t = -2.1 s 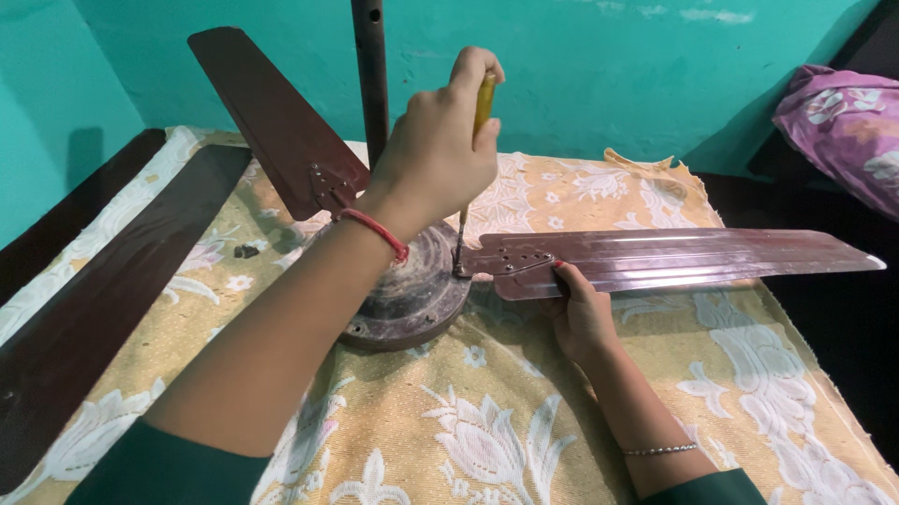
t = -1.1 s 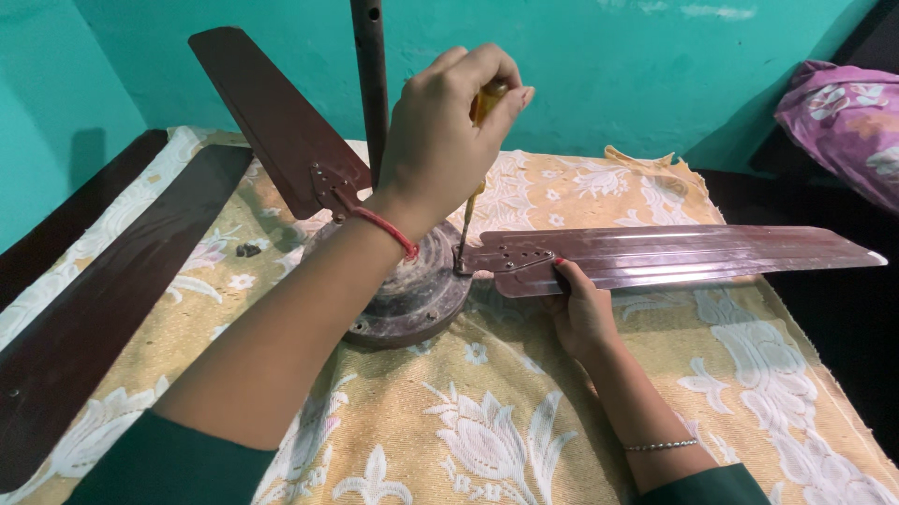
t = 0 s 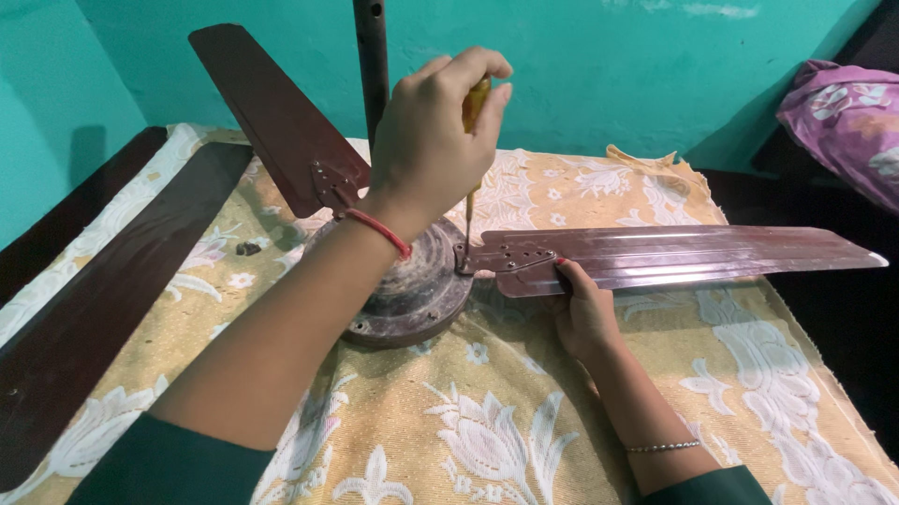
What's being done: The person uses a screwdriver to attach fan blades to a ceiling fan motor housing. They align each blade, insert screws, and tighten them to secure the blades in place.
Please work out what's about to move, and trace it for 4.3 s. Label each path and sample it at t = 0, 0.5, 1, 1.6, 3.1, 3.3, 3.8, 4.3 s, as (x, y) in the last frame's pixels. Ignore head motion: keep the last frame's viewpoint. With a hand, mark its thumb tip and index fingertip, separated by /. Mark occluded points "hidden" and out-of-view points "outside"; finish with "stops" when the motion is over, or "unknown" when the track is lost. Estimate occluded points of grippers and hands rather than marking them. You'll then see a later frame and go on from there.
yellow-handled screwdriver: (472, 175) (476, 168) (472, 168) (481, 178) (470, 164) (467, 170) (431, 192) (384, 234)
brown fan blade: (674, 257) (676, 257) (676, 256) (677, 256) (679, 255) (677, 255) (654, 266) (644, 264)
left hand: (507, 83)/(503, 73) (515, 101)/(498, 70) (499, 96)/(480, 65) (513, 88)/(519, 56) (504, 94)/(490, 61) (501, 103)/(466, 79) (460, 150)/(419, 129) (382, 216)/(344, 196)
right hand: (565, 262)/(558, 263) (565, 263)/(557, 263) (564, 262)/(558, 264) (564, 262)/(559, 261) (565, 262)/(560, 264) (566, 263)/(560, 264) (567, 267)/(559, 267) (605, 261)/(625, 274)

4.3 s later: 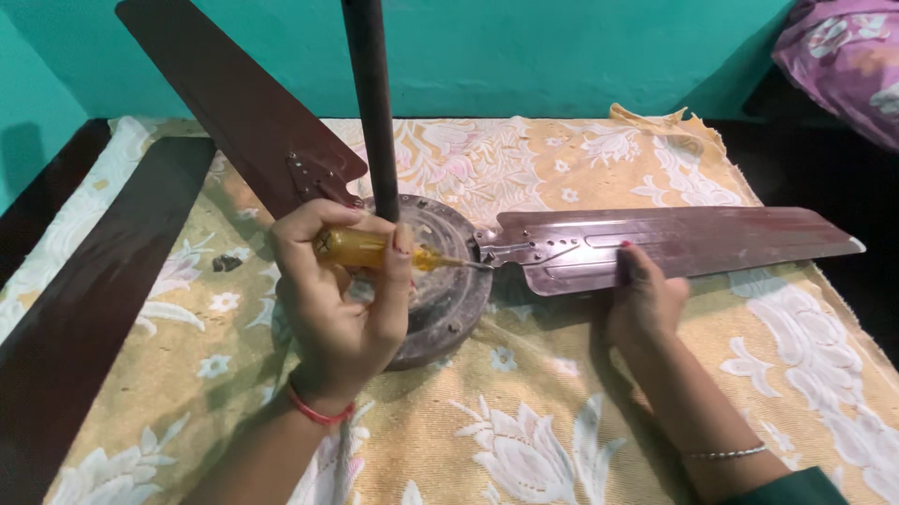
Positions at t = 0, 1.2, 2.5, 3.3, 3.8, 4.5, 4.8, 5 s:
yellow-handled screwdriver: (407, 257) (399, 275) (446, 383) (445, 417) (372, 261) (430, 219) (452, 213) (491, 196)
brown fan blade: (674, 243) (664, 243) (673, 238) (670, 241) (676, 261) stops
left hand: (402, 234)/(353, 214) (360, 226)/(338, 206) (406, 417)/(400, 380) (402, 431)/(397, 411) (367, 270)/(368, 240) (437, 211)/(416, 184) (462, 203)/(451, 161) (515, 180)/(498, 135)
right hand: (632, 244)/(651, 254) (496, 291)/(483, 254) (501, 278)/(488, 256) (530, 336)/(493, 209) (541, 335)/(488, 226) (552, 338)/(484, 247) (548, 338)/(485, 239) (535, 360)/(498, 220)

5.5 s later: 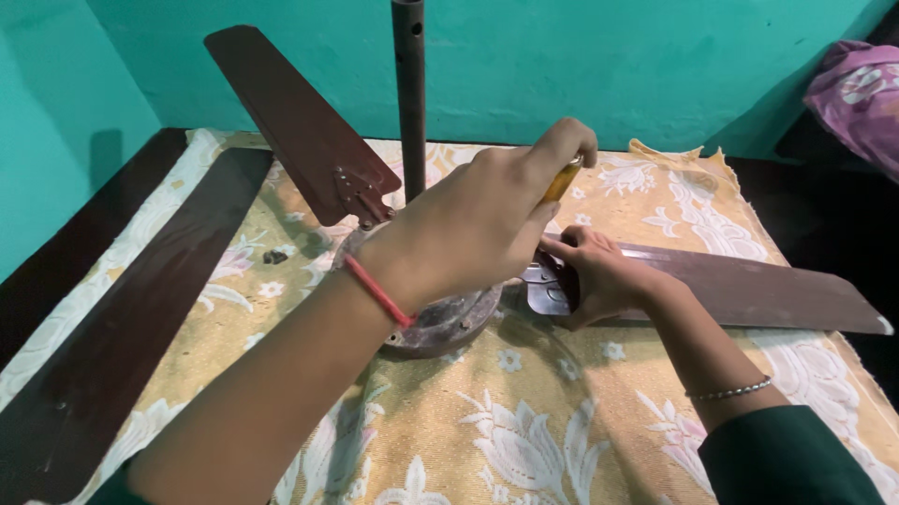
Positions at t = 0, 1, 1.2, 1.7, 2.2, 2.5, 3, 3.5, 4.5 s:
yellow-handled screwdriver: (551, 196) (507, 196) (471, 207) (410, 274) (367, 326) (309, 303) (231, 316) (246, 326) (244, 321)
brown fan blade: (695, 289) (705, 305) (704, 307) (679, 295) stops
small dark screw: hidden hidden hidden (487, 343) (437, 358) (401, 368) (230, 287) (261, 245) hidden
left hand: (561, 200)/(588, 141) (545, 128)/(510, 116) (487, 142)/(449, 135) (382, 211)/(364, 211) (295, 268)/(293, 253) (195, 251)/(198, 239) (103, 238)/(112, 240) (121, 238)/(124, 238) (125, 241)/(128, 240)
right hand: (567, 331)/(529, 237) (565, 350)/(522, 252) (557, 366)/(518, 250) (500, 342)/(487, 335) (510, 362)/(497, 356) (423, 377)/(410, 362) (238, 290)/(229, 282) (260, 249)/(257, 229) (255, 238)/(257, 230)

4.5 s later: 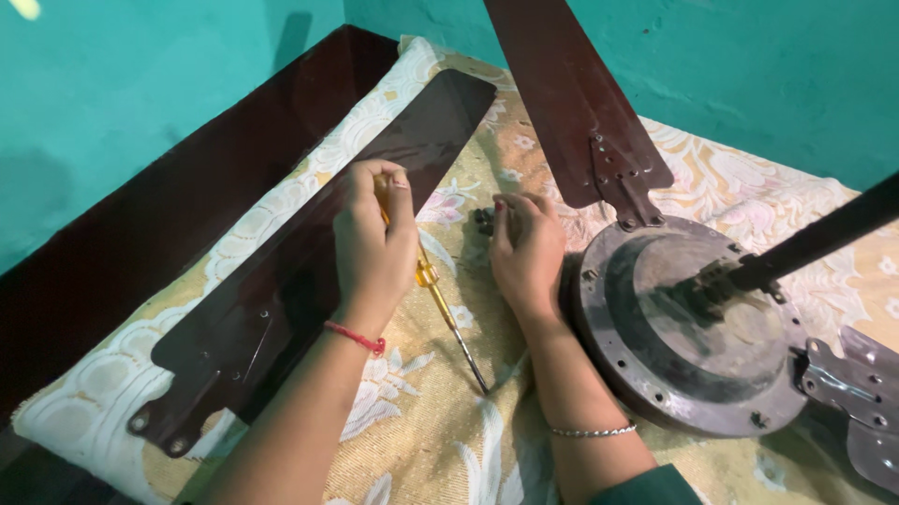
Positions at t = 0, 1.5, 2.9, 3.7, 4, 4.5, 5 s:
yellow-handled screwdriver: (428, 281) outside (730, 501) stops
brown fan blade: (868, 404) outside outside (574, 86) (349, 156) (366, 211) (379, 222)
left hand: (401, 178)/(400, 177) outside outside (515, 366)/(348, 139) (330, 326)/(192, 216) (339, 342)/(240, 250) (460, 310)/(383, 203)
right hand: (498, 208)/(499, 198) outside outside (716, 360)/(729, 231) (462, 389)/(452, 336) (438, 408)/(427, 373) (456, 399)/(453, 367)

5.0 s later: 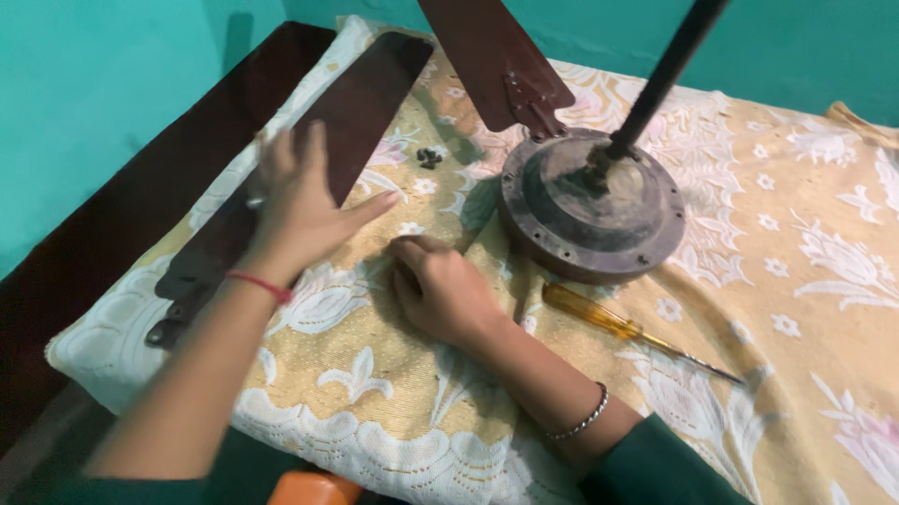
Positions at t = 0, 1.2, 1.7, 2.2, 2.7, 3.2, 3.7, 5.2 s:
brown fan blade: (494, 59) (494, 59) (494, 59) (494, 59) (494, 59) (478, 15) (738, 23) outside
fan motor housing with downrod: (591, 201) (592, 191) (602, 194) (594, 200) (590, 200) (587, 203) (604, 204) (606, 220)
left hand: (393, 209)/(313, 129) (674, 242)/(653, 162) (662, 233)/(646, 162) (627, 212)/(604, 150) (648, 228)/(597, 140) (632, 234)/(574, 143) (621, 240)/(603, 150) (583, 180)/(581, 160)
right hand: (396, 274)/(391, 251) (646, 326)/(640, 299) (652, 306)/(652, 272) (703, 261)/(711, 232) (633, 88)/(616, 90) (560, 92)/(553, 96) (708, 135)/(703, 138) (792, 305)/(753, 311)

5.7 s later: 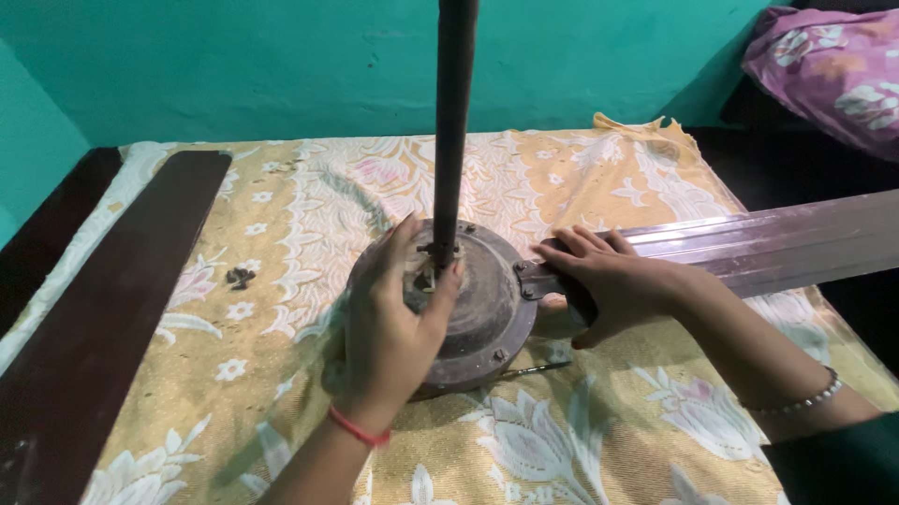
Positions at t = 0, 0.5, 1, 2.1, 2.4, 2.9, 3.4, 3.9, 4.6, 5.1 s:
yellow-handled screwdriver: (485, 379) (485, 379) (485, 379) (485, 379) (485, 379) (563, 401) (518, 321) (496, 345) (518, 236) (566, 199)
brown fan blade: (737, 252) (725, 261) (722, 269) (718, 288) (719, 284) (706, 290) (717, 286) (724, 290) (751, 288) (745, 290)
left hand: (461, 261)/(420, 215) (465, 271)/(442, 243) (463, 274)/(445, 257) (553, 369)/(546, 379) (551, 400)/(547, 387) (577, 412)/(578, 407) (508, 303)/(528, 257) (510, 289)/(507, 266) (551, 223)/(533, 202) (592, 182)/(591, 82)
right hand: (582, 355)/(527, 247) (582, 344)/(534, 266) (583, 350)/(543, 264) (543, 338)/(520, 246) (546, 337)/(520, 254) (575, 267)/(568, 249) (574, 267)/(568, 248) (546, 297)/(544, 257) (550, 296)/(547, 257) (555, 296)/(548, 261)

